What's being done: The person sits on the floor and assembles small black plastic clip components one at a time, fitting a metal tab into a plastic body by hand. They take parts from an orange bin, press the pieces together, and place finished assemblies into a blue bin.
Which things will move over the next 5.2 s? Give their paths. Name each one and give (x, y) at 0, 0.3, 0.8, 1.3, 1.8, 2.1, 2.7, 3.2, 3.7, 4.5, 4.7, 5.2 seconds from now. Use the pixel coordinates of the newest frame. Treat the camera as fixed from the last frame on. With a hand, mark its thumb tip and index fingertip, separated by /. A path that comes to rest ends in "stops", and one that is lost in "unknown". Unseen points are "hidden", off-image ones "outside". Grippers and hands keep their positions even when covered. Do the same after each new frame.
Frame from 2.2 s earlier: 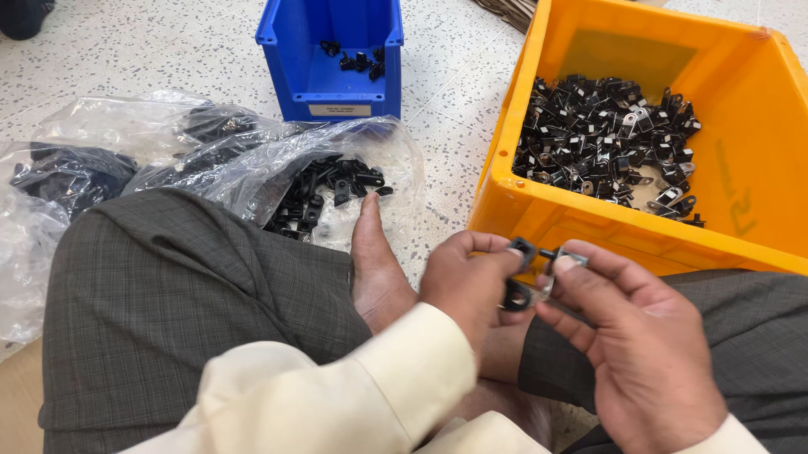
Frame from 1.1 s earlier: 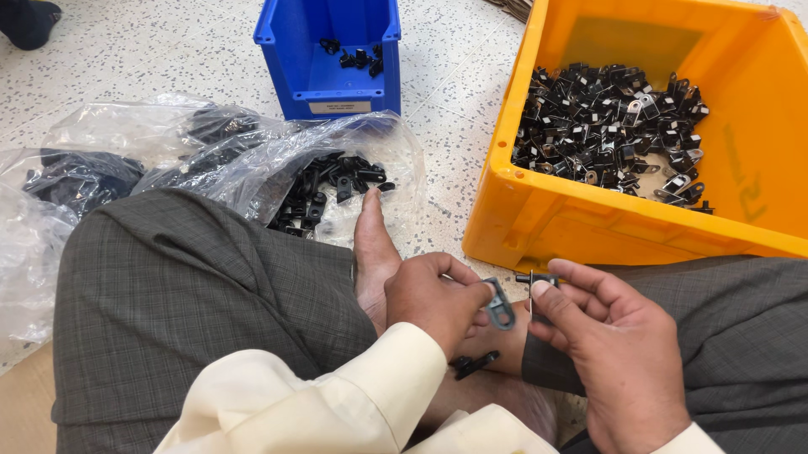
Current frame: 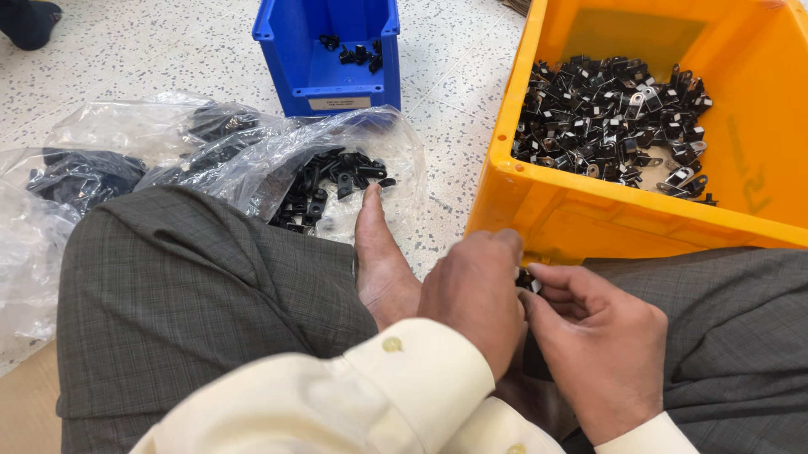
black plastic clip body: (523, 277) (518, 275) (512, 272) (517, 277) (511, 265) (506, 275) (503, 260) (495, 258) (502, 262) (511, 260) (505, 262) (503, 273)
metal tab with stud: (534, 285) (535, 274) (522, 274) (522, 278) (520, 265) (517, 275) (503, 261) (492, 261) (512, 265) (516, 262) (515, 263) (505, 266)
left hand: (507, 292)/(507, 269) (513, 262)/(517, 252) (519, 292)/(493, 268) (507, 305)/(506, 267) (520, 292)/(511, 248) (517, 300)/(508, 256) (513, 285)/(505, 244) (509, 278)/(490, 244) (501, 249)/(497, 249) (498, 260)/(500, 261) (503, 257)/(493, 249) (479, 265)/(506, 288)
right hand: (527, 291)/(537, 266) (532, 279)/(535, 268) (541, 281)/(533, 273) (536, 278)/(537, 273) (539, 277)/(516, 288) (539, 278)/(530, 284) (532, 297)/(524, 287) (530, 287)/(532, 284) (554, 270)/(536, 281) (530, 271)/(521, 279) (526, 272)/(516, 278) (536, 266)/(520, 278)

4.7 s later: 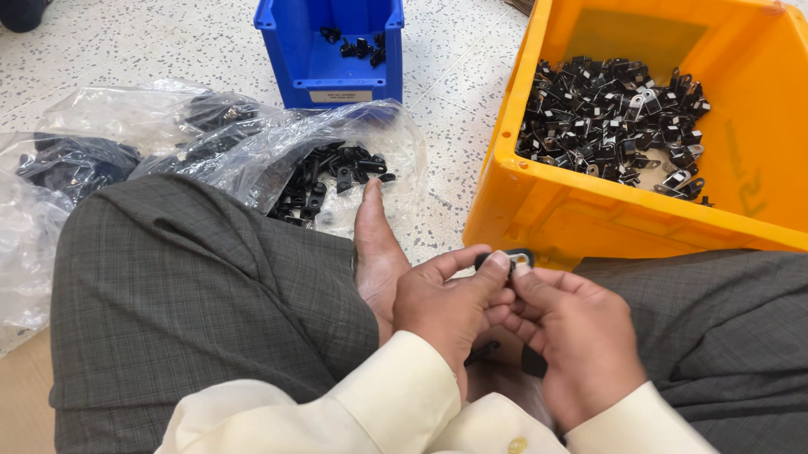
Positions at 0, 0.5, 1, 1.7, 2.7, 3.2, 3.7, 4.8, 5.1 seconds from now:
black plastic clip body: (505, 260) (503, 270) (426, 151) (320, 71) stops
metal tab with stud: (515, 261) (505, 264) (426, 151) (323, 72) stops
black plastic clip body: (490, 347) (490, 347) (490, 347) (487, 331) (485, 271) (519, 276) (515, 286) (534, 283) (531, 288)
metal tab with stud: hidden hidden hidden hidden (638, 114) (543, 258) (553, 269) (540, 291) (532, 293)
left hand: (502, 255)/(492, 247) (478, 262)/(504, 286) (409, 134)/(409, 145) (474, 332)/(468, 319) (495, 266)/(477, 259) (520, 265)/(509, 249) (518, 277)/(504, 262) (514, 282)/(518, 277) (516, 304)/(521, 291)
right hand: (524, 270)/(513, 276) (534, 264)/(517, 277) (490, 308)/(487, 322) (493, 337)/(483, 311) (649, 120)/(657, 126) (572, 270)/(563, 243) (563, 273)/(557, 254) (537, 311)/(540, 285) (540, 299)/(534, 287)

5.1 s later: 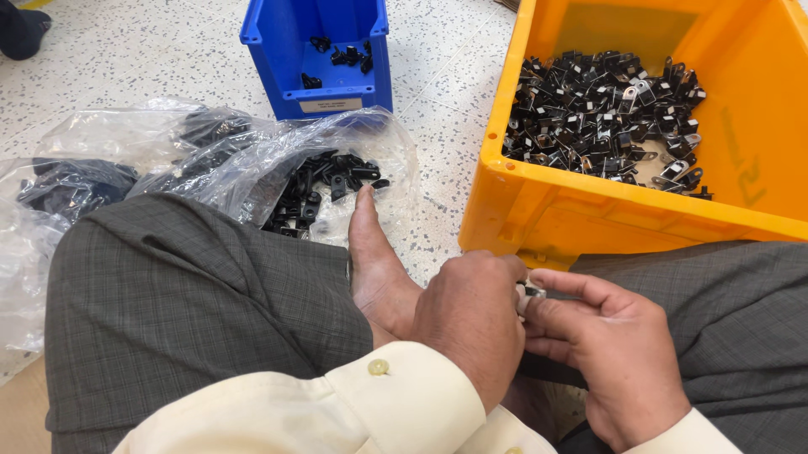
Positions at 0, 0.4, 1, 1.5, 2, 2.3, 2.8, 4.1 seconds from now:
black plastic clip body: (521, 291) (514, 286) (498, 285) (509, 292) (503, 268) (498, 270) (506, 276) (515, 280)
metal tab with stud: (532, 293) (524, 288) (507, 282) (516, 288) (505, 268) (498, 271) (508, 278) (518, 280)
left hand: (514, 305)/(519, 292) (506, 306)/(509, 269) (508, 305)/(491, 267) (498, 305)/(493, 283) (501, 292)/(492, 276) (499, 286)/(489, 274) (501, 294)/(472, 277) (493, 275)/(491, 277)
right hand: (540, 299)/(533, 286) (547, 287)/(533, 286) (536, 284)/(518, 296) (538, 290)/(527, 296) (526, 305)/(513, 312) (519, 294)/(514, 293) (541, 291)/(531, 292) (524, 291)/(519, 298)

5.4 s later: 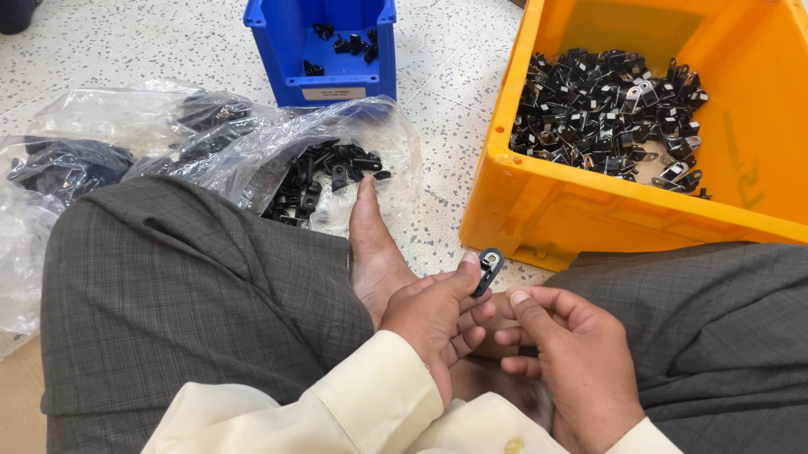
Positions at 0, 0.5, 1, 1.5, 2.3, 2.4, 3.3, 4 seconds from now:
black plastic clip body: (486, 271) (405, 128) (327, 69) stops
metal tab with stud: (489, 265) (405, 128) (327, 69) stops
black plastic clip body: hidden hidden hidden hidden hidden hidden (524, 257) (523, 280)
metal tab with stud: hidden hidden hidden hidden (701, 114) (693, 139) (541, 261) (553, 264)
left hand: (471, 262)/(472, 281) (395, 144)/(389, 136) (320, 229)/(316, 205) (309, 236)/(304, 221) (299, 214)/(294, 205) (304, 206)/(300, 204) (521, 259)/(533, 237) (513, 275)/(505, 260)
right hand: (518, 293)/(506, 301) (554, 272)/(541, 264) (551, 183)/(540, 181) (551, 189)/(540, 181) (737, 117)/(710, 105) (724, 143)/(696, 128) (563, 259)/(557, 234) (569, 269)/(574, 248)

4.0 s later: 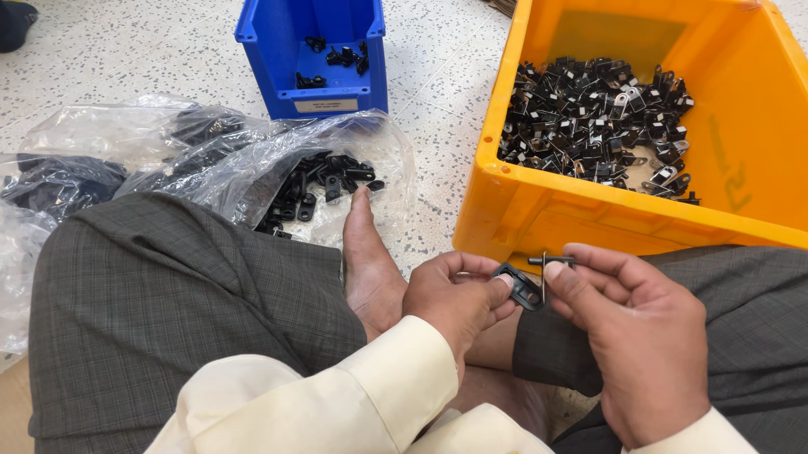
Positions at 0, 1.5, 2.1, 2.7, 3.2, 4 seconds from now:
black plastic clip body: (518, 286) (510, 275) (501, 282) (511, 283) (498, 268) (503, 272)
metal tab with stud: (547, 270) (519, 284) (508, 281) (519, 276) (507, 269) (506, 274)
left hand: (508, 281)/(499, 267) (521, 304)/(499, 258) (514, 310)/(489, 270) (511, 292)/(500, 280) (497, 293)/(490, 284) (504, 287)/(483, 266)
right hand: (563, 275)/(567, 253) (546, 277)/(537, 275) (524, 273)/(527, 270) (546, 273)/(536, 284) (525, 298)/(513, 303) (534, 277)/(527, 286)

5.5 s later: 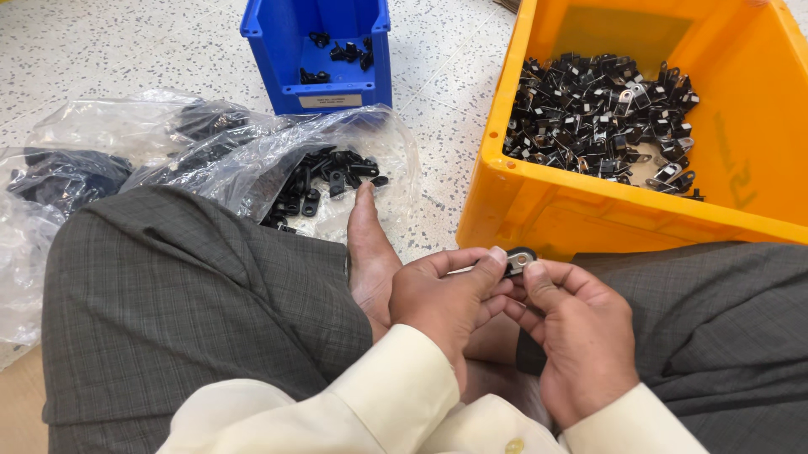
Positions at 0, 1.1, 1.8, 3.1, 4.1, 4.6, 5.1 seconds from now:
black plastic clip body: (515, 261) (501, 277) (490, 274) (508, 259) (488, 267) (409, 162) (341, 72)
metal tab with stud: (518, 262) (503, 272) (492, 273) (510, 260) (494, 273) (413, 165) (343, 72)
left hand: (499, 255)/(491, 258) (486, 265)/(488, 285) (483, 274)/(480, 280) (499, 258)/(494, 271) (484, 274)/(475, 265) (311, 228)/(308, 216) (317, 206)/(310, 191)
right hand: (536, 270)/(527, 272) (522, 268)/(513, 281) (510, 281)/(509, 281) (522, 269)/(511, 282) (511, 270)/(502, 266) (426, 67)/(429, 65) (414, 175)/(379, 177)

